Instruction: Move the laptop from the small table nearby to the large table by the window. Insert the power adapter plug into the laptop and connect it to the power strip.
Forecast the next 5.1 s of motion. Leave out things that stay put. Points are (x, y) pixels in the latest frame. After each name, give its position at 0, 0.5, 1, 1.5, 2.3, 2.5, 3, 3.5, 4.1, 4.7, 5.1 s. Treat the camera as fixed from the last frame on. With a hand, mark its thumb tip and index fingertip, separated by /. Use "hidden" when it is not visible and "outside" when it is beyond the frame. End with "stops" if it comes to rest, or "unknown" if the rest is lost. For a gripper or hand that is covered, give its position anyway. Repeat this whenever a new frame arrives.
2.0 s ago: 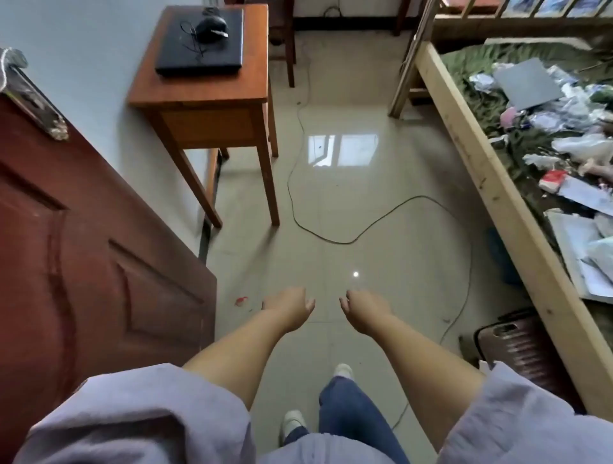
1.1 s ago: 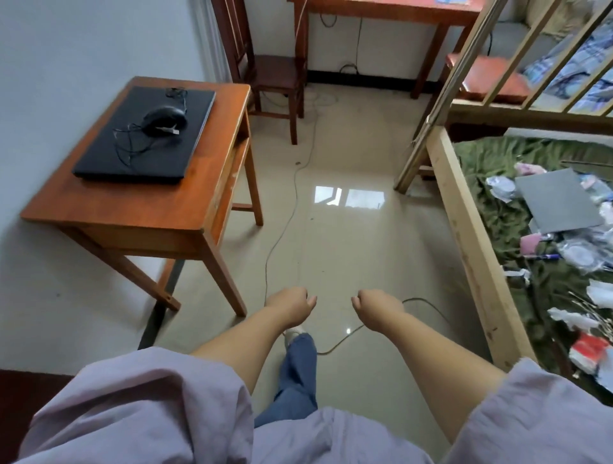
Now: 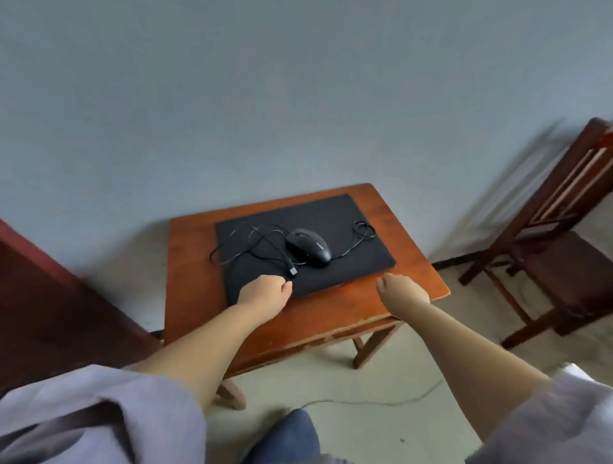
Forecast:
black laptop: (303, 247) (303, 247) (300, 257) (339, 251) outside outside outside outside outside outside outside
left hand: (287, 279)/(276, 299) (218, 259)/(215, 266) (209, 252)/(207, 274) (253, 224)/(250, 250) (589, 291)/(557, 301) outside outside outside outside outside outside
right hand: (385, 281)/(386, 295) (365, 224)/(371, 227) (359, 217)/(369, 236) (416, 226)/(410, 248) outside outside outside outside outside outside outside

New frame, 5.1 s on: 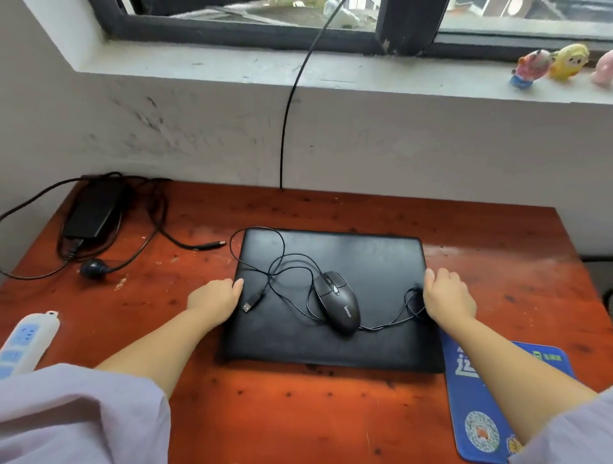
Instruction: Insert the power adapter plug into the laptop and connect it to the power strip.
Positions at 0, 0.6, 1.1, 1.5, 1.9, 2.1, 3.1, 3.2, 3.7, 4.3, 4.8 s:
black laptop: (332, 298) (335, 297) (335, 297) (322, 286) (304, 277) (295, 271) (245, 252) (187, 297) stops
black power adapter with cables: (97, 210) (97, 210) (101, 212) (96, 211) (89, 206) (86, 206) (90, 207) (90, 208) (68, 209) (71, 216) (18, 227)
left hand: (238, 277)/(228, 291) (191, 249)/(192, 251) (215, 243)/(213, 237) (221, 235)/(221, 233) (226, 229)/(227, 228) (228, 227)/(230, 227) (238, 242)/(236, 238) (238, 242)/(236, 238) (132, 277)/(140, 267) (52, 348)/(22, 326) (37, 331)/(24, 302)
right hand: (432, 274)/(439, 280) (276, 211)/(286, 216) (248, 221)/(262, 223) (258, 213)/(266, 232) (258, 204)/(271, 223) (262, 200)/(275, 219) (255, 223)/(264, 233) (256, 225)/(265, 232) (168, 225)/(172, 225) (102, 274)/(111, 264) (42, 306)/(43, 300)

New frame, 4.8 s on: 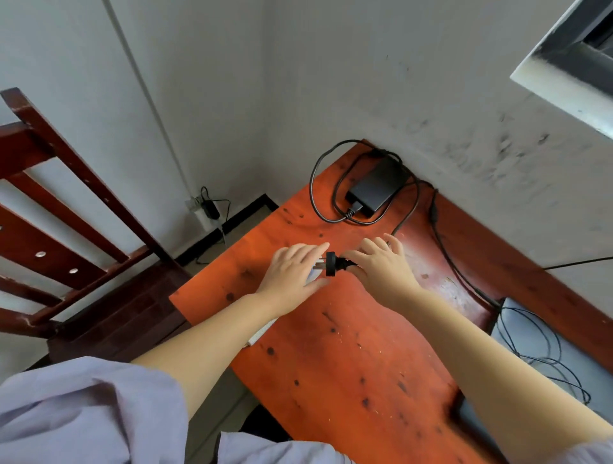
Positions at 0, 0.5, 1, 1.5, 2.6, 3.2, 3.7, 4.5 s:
left hand: (329, 277)/(324, 241) (332, 270)/(325, 247) (307, 286)/(279, 256) (305, 289)/(286, 264) stops
right hand: (347, 261)/(341, 252) (351, 257)/(341, 270) (334, 243)/(329, 242) (317, 249)/(312, 248) (311, 252)/(308, 249) (300, 251)/(308, 248) (302, 253)/(308, 250) (306, 263)/(312, 260)

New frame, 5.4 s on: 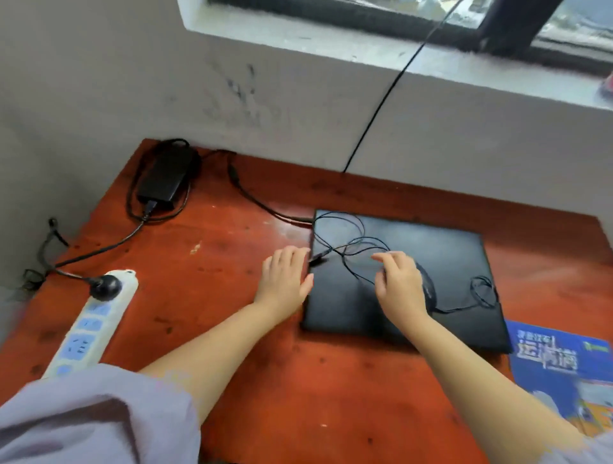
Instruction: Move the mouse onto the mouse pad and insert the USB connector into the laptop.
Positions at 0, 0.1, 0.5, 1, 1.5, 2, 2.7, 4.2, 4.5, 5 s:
black laptop: (402, 279) (402, 279) (402, 279) (402, 279) (402, 279) (402, 279) (402, 279) (390, 283) (405, 275) (422, 279)
black wired mouse: (421, 287) (401, 277) (418, 273) (563, 280) (601, 375) (599, 388) stops
left hand: (309, 276)/(305, 251) (332, 267)/(333, 235) (346, 259)/(346, 250) (439, 241)/(445, 230) (597, 265)/outside outside outside (481, 237)/(467, 240) (494, 222)/(483, 227) (501, 205)/(485, 213)
right hand: (380, 275)/(375, 258) (393, 280)/(401, 257) (407, 280)/(426, 257) (547, 292)/(578, 267) (581, 376)/(608, 356) outside outside (593, 247)/(586, 242) (586, 231)/(566, 226) (541, 230)/(535, 233)

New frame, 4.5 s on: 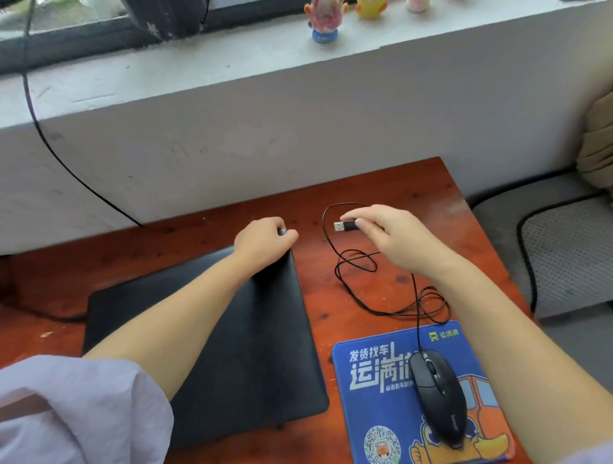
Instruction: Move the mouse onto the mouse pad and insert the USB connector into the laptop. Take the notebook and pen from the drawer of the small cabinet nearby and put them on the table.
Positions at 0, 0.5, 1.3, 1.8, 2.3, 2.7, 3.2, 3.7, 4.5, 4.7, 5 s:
left hand: (290, 232)/(283, 241) (274, 217)/(267, 231) (276, 220)/(269, 234) (287, 232)/(281, 246) (290, 241)/(288, 249) (294, 242)/(284, 238) (304, 315)/(302, 308) outside outside outside outside
right hand: (359, 221)/(342, 220) (304, 243)/(300, 249) (294, 257)/(288, 249) (328, 230)/(332, 226) (361, 228)/(365, 237) (367, 233)/(368, 235) (418, 323)/(414, 328) outside outside outside outside

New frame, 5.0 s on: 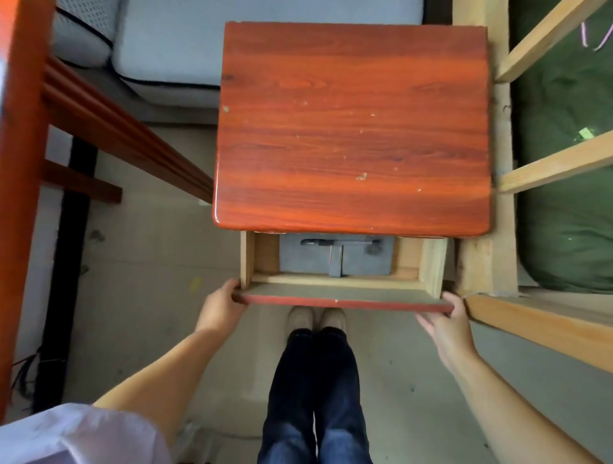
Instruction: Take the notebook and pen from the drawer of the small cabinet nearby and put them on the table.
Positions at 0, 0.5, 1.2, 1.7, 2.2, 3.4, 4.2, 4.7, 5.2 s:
wooden drawer with red front: (342, 271) (335, 272) (337, 271) (337, 271) (336, 268) (348, 236) hidden hidden hidden
gray ring-binder notebook: (336, 255) (336, 255) (323, 252) (349, 274) (298, 355) (341, 271) hidden hidden outside
black and clear pen: (337, 243) (337, 243) (332, 260) (417, 321) (407, 328) (430, 255) outside hidden outside
left hand: (243, 300)/(241, 286) (252, 307)/(254, 290) (290, 249)/(278, 234) (322, 276)/(321, 270) (279, 356)/(276, 357) (310, 276)/(307, 276) outside unknown
right hand: (427, 310)/(436, 291) (413, 324)/(415, 300) (353, 262)/(350, 257) (408, 319)/(400, 327) (395, 331)/(392, 319) (409, 252)/(398, 237) outside unknown

